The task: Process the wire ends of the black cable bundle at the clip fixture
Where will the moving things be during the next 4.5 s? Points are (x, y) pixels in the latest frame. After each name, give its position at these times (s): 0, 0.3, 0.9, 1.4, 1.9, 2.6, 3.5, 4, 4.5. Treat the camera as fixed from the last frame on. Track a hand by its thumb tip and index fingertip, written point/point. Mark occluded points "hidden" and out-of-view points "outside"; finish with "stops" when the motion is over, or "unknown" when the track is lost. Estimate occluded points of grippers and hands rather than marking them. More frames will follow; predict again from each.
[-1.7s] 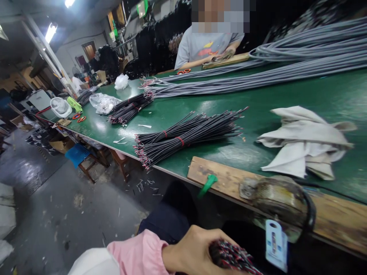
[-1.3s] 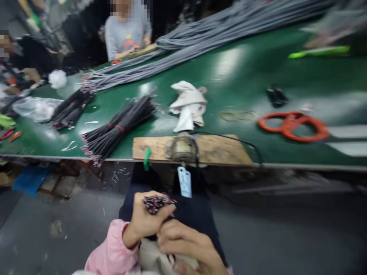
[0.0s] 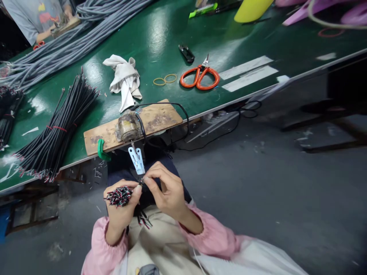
black cable bundle with red and white wire ends: (122, 198) (120, 197) (122, 197) (123, 197) (120, 189) (123, 194) stops
left hand: (138, 184)/(141, 190) (137, 184)/(139, 189) (141, 183)/(142, 189) (146, 189)/(144, 192) (140, 177)/(140, 182) (142, 185)/(145, 194) (143, 185)/(143, 191) (143, 182)/(142, 185) (143, 183)/(143, 186)
right hand: (146, 175)/(146, 184) (145, 176)/(142, 180) (145, 177)/(142, 185) (147, 173)/(147, 181) (134, 143)/(133, 163) (141, 178)/(143, 183) (145, 178)/(142, 182) (144, 175)/(142, 182) (146, 176)/(139, 177)

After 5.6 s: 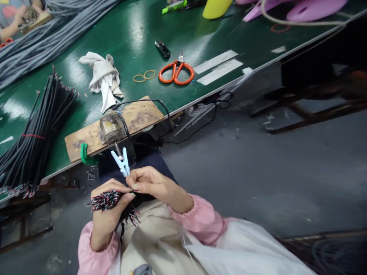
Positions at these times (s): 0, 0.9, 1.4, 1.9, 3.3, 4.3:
black cable bundle with red and white wire ends: (109, 202) (105, 193) (116, 201) (115, 205) (106, 198) (114, 202)
left hand: (135, 189)/(133, 192) (128, 179)/(128, 182) (137, 190)/(136, 201) (137, 191)/(134, 196) (125, 179)/(127, 182) (135, 187)/(132, 192)
right hand: (132, 188)/(133, 189) (126, 148)/(116, 170) (130, 184)/(131, 189) (134, 180)/(138, 192) (120, 146)/(113, 166) (133, 177)/(137, 188)

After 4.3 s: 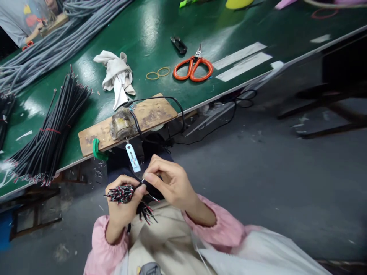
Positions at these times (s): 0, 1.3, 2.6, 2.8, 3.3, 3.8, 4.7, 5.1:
black cable bundle with red and white wire ends: (123, 196) (113, 193) (123, 195) (121, 196) (123, 196) (121, 196) (118, 195) (117, 195)
left hand: (144, 183)/(141, 188) (134, 177)/(134, 180) (142, 181)/(142, 183) (141, 182)/(142, 185) (142, 183)/(143, 187) (139, 181)/(142, 186) (137, 179)/(137, 180) (139, 181)/(137, 183)
right hand: (143, 173)/(147, 184) (132, 143)/(125, 162) (143, 173)/(145, 185) (143, 175)/(141, 184) (143, 176)/(139, 182) (146, 176)/(141, 177) (144, 178)/(141, 182) (140, 176)/(137, 176)

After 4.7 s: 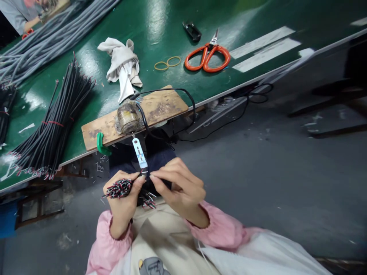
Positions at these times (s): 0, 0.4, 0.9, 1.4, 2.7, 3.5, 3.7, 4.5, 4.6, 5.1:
black cable bundle with red and white wire ends: (122, 190) (121, 191) (123, 191) (125, 194) (124, 195) (118, 186) (119, 185) (133, 190) (128, 190) (127, 192)
left hand: (142, 174)/(142, 176) (144, 176)/(141, 179) (142, 176)/(142, 180) (145, 178)/(148, 179) (148, 181)/(146, 184) (141, 172)/(141, 173) (143, 172)/(143, 173) (151, 182)/(147, 185) (149, 181)/(146, 184) (149, 179)/(150, 187)
right hand: (150, 174)/(147, 178) (145, 172)/(143, 171) (150, 180)/(143, 180) (142, 173)/(144, 176) (146, 163)/(151, 171) (136, 137)/(132, 160) (146, 134)/(131, 159) (148, 172)/(151, 181) (149, 169)/(153, 181) (150, 176)/(146, 178)

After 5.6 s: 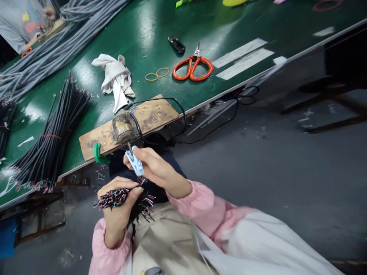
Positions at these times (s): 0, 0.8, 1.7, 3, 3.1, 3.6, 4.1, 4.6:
black cable bundle with red and white wire ends: (117, 199) (127, 199) (122, 201) (117, 201) (117, 199) (120, 195) (131, 197) (125, 200)
left hand: (141, 185)/(139, 186) (146, 185)/(148, 195) (141, 186)/(144, 193) (143, 185)/(142, 188) (142, 183)/(139, 185) (142, 180)/(143, 183) (153, 187)/(151, 195) (145, 187)/(144, 192)
right hand: (134, 146)/(129, 166) (143, 173)/(146, 176) (146, 179)/(144, 186) (138, 149)/(124, 166) (136, 149)/(126, 165) (137, 145)/(130, 167) (143, 188)/(146, 190) (147, 178)/(154, 190)

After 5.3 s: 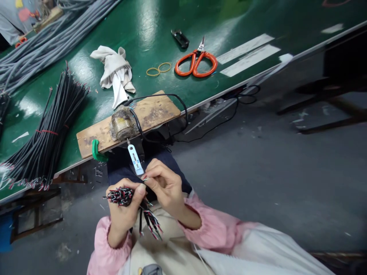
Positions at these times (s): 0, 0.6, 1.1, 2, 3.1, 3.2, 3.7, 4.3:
black cable bundle with red and white wire ends: (123, 199) (120, 198) (119, 197) (120, 198) (116, 192) (116, 192) (124, 201) (131, 197)
left hand: (144, 183)/(145, 193) (141, 183)/(141, 191) (139, 182)/(140, 189) (141, 184)/(141, 189) (139, 178)/(139, 180) (139, 178)/(139, 181) (147, 188)/(147, 190) (153, 190)/(143, 191)
right hand: (144, 176)/(143, 184) (143, 174)/(140, 179) (148, 174)/(142, 175) (140, 181)/(140, 179) (138, 141)/(131, 167) (144, 141)/(135, 166) (148, 186)/(142, 187) (136, 190)/(140, 192)

